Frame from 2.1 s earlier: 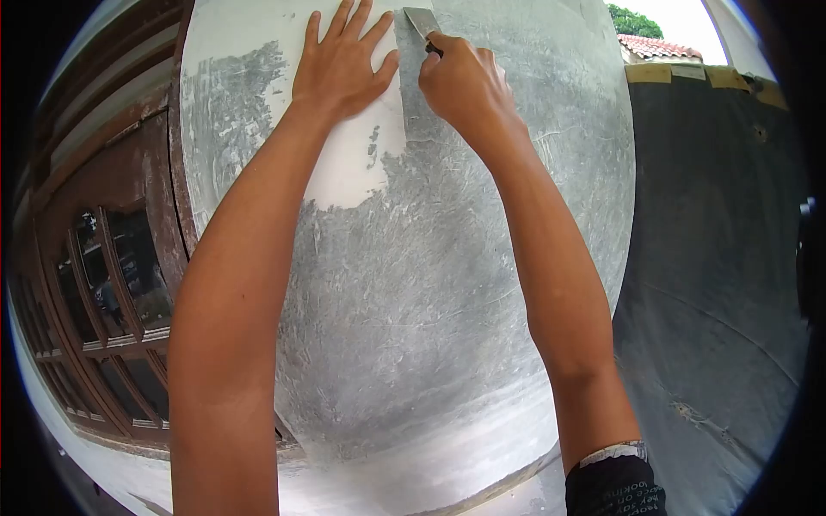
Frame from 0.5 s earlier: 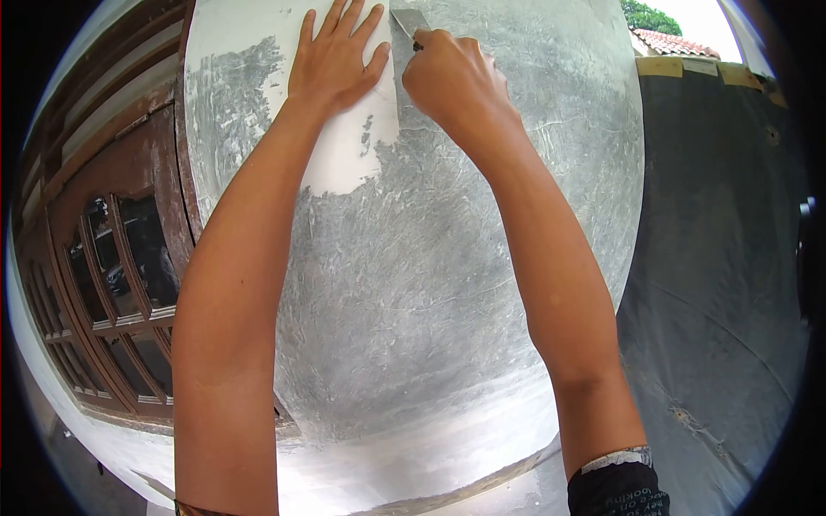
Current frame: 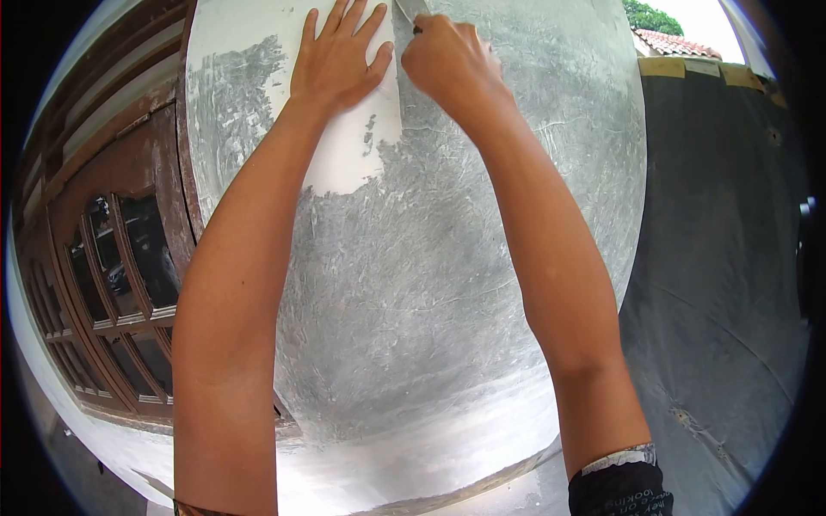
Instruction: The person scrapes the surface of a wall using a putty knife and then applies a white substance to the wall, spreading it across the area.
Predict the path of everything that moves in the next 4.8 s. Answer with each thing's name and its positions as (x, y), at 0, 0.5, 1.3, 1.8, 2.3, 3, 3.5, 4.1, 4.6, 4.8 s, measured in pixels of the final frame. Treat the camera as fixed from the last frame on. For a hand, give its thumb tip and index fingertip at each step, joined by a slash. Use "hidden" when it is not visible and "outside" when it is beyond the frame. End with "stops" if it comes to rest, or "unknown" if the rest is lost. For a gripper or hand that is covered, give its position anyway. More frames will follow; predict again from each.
metal putty knife with black handle: (417, 18) (428, 17) (439, 36) (444, 16) (454, 30) (452, 18) (453, 32) (444, 11) (446, 27) (439, 5)
right hand: (426, 53)/(419, 33) (439, 46)/(428, 27) (447, 62)/(450, 57) (452, 53)/(454, 44) (464, 59)/(459, 51) (467, 45)/(456, 27) (463, 57)/(463, 48) (458, 46)/(447, 30) (460, 53)/(449, 33) (447, 38)/(443, 22)

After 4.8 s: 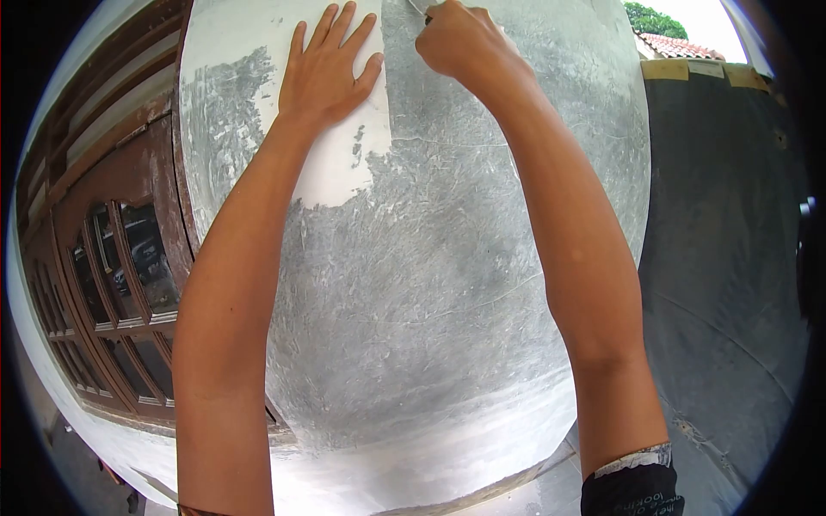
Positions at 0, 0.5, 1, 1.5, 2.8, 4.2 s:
metal putty knife with black handle: (427, 10) (425, 33) (418, 10) (411, 15) (407, 24) (430, 28)
right hand: (435, 44)/(433, 27) (439, 62)/(433, 45) (435, 42)/(423, 23) (424, 46)/(417, 29) (413, 47)/(421, 35) (439, 53)/(429, 32)

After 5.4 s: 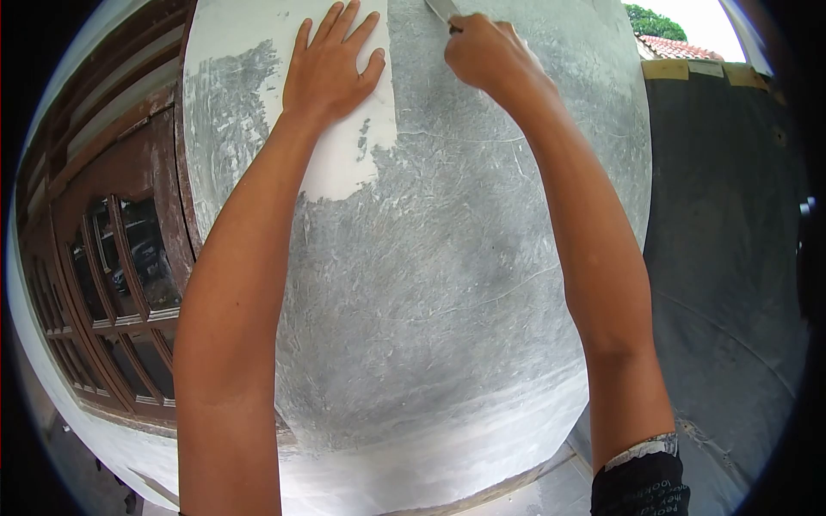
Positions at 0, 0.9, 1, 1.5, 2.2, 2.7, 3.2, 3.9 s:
metal putty knife with black handle: (450, 17) (447, 3) (448, 7) (448, 12) (445, 11) (438, 7) outside (429, 0)
right hand: (463, 39)/(455, 22) (461, 15)/(457, 5) (462, 23)/(458, 13) (462, 29)/(460, 19) (457, 31)/(453, 20) (451, 23)/(452, 11) (445, 12)/(447, 8) (438, 14)/(441, 5)

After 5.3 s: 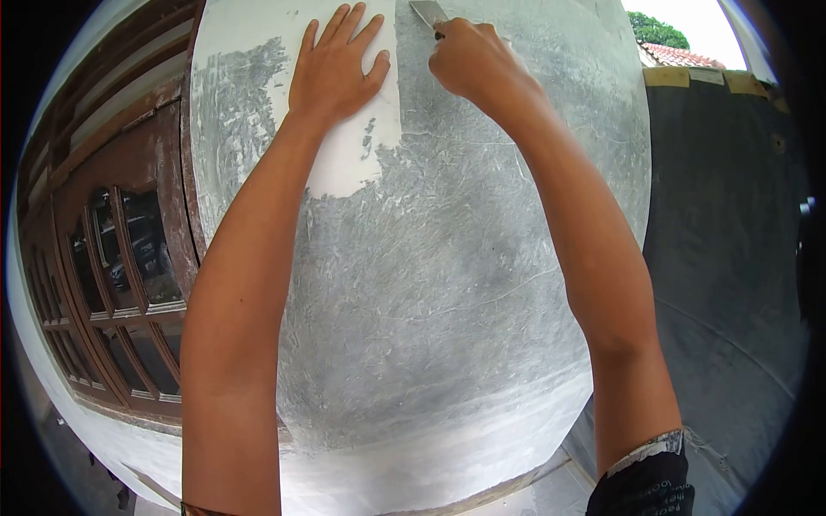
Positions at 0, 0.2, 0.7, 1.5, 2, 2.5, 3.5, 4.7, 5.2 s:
metal putty knife with black handle: (436, 23) (428, 1) (426, 12) (423, 28) (415, 20) (422, 68) (435, 181) (407, 248) (401, 232)
right hand: (448, 48)/(438, 26) (435, 16)/(432, 7) (433, 34)/(436, 30) (428, 42)/(428, 33) (427, 55)/(422, 34) (422, 39)/(419, 25) (437, 222)/(439, 167) (410, 293)/(409, 245) (400, 285)/(400, 238)

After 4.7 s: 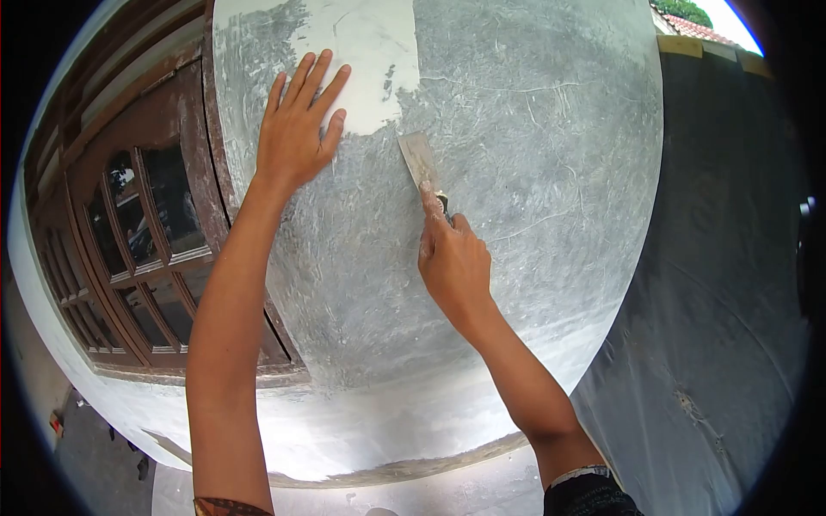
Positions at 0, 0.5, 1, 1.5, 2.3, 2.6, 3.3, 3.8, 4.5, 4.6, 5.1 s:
metal putty knife with black handle: (426, 182) (420, 166) (422, 157) (423, 190) (421, 181) (421, 188) (419, 183) (413, 170) (411, 184) (411, 163) (408, 159)
left hand: (335, 107)/(350, 66) (327, 125)/(340, 81) (324, 127)/(336, 84) unknown
right hand: (428, 224)/(427, 178) (419, 216)/(419, 171) (421, 203)/(421, 165) (423, 220)/(426, 185) (417, 221)/(419, 182) (422, 219)/(422, 183) (421, 217)/(419, 180) (414, 213)/(414, 180) (412, 220)/(412, 184) (413, 206)/(411, 171) (409, 202)/(409, 163)

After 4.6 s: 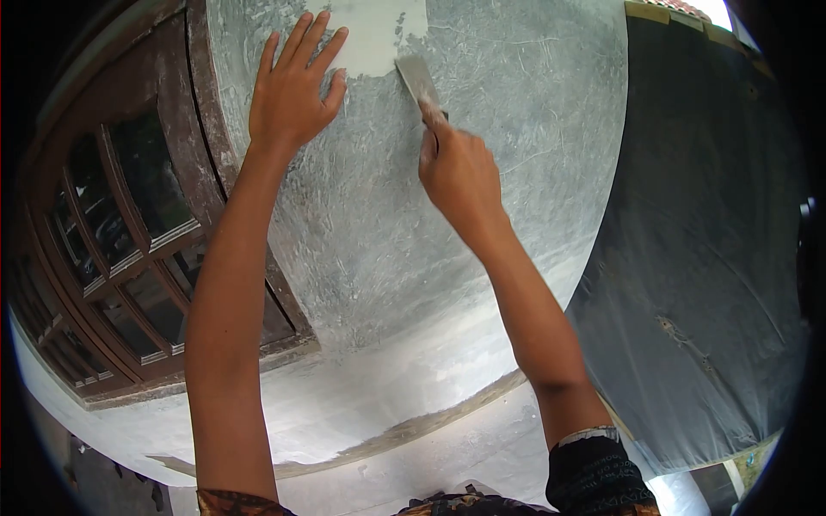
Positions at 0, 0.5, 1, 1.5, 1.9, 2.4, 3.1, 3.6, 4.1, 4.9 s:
metal putty knife with black handle: (429, 102) (426, 98) (423, 131) (422, 96) (418, 98) (419, 117) (413, 95) (413, 128) (411, 115) (416, 86)
right hand: (432, 142)/(426, 110) (430, 138)/(425, 102) (428, 165)/(424, 128) (423, 148)/(420, 107) (422, 147)/(418, 108) (419, 156)/(417, 113) (416, 144)/(413, 103) (415, 170)/(416, 122) (413, 168)/(413, 124) (422, 134)/(418, 95)

